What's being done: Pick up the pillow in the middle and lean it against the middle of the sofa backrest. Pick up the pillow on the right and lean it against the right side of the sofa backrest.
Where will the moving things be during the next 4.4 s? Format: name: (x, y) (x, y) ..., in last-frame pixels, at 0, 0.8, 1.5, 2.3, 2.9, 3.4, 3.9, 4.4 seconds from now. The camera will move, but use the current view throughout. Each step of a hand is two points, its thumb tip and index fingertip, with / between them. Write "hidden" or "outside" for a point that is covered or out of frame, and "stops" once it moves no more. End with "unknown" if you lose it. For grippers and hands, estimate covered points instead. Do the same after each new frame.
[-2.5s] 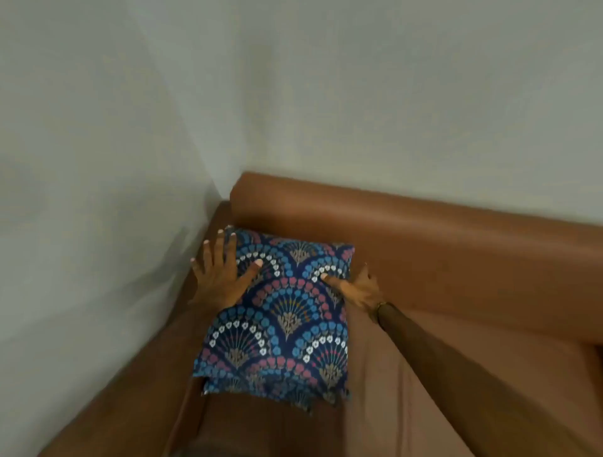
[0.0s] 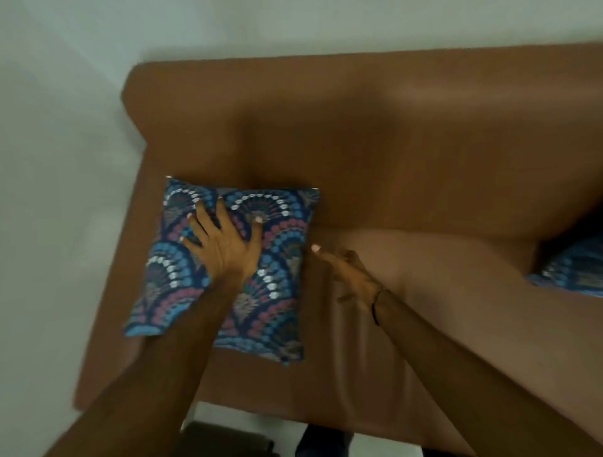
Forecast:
blue fan-patterned pillow: (229, 267) (387, 216) (443, 222) (443, 222) (443, 222) (446, 220) stops
blue fan-patterned pillow: (232, 280) (232, 280) (232, 280) (247, 218) (235, 204) (240, 215) stops
left hand: (256, 220)/(215, 207) (348, 242)/(309, 194) (331, 257)/(304, 241) (203, 249)/(172, 214) (216, 259)/(189, 243) (387, 270)/(348, 222) (416, 248)/(364, 217) (578, 290)/(551, 255)
right hand: (296, 240)/(309, 246) (430, 250)/(443, 221) (417, 279)/(436, 287) (259, 260)/(280, 226) (264, 250)/(287, 224) (488, 284)/(508, 276) (490, 258)/(528, 230) outside

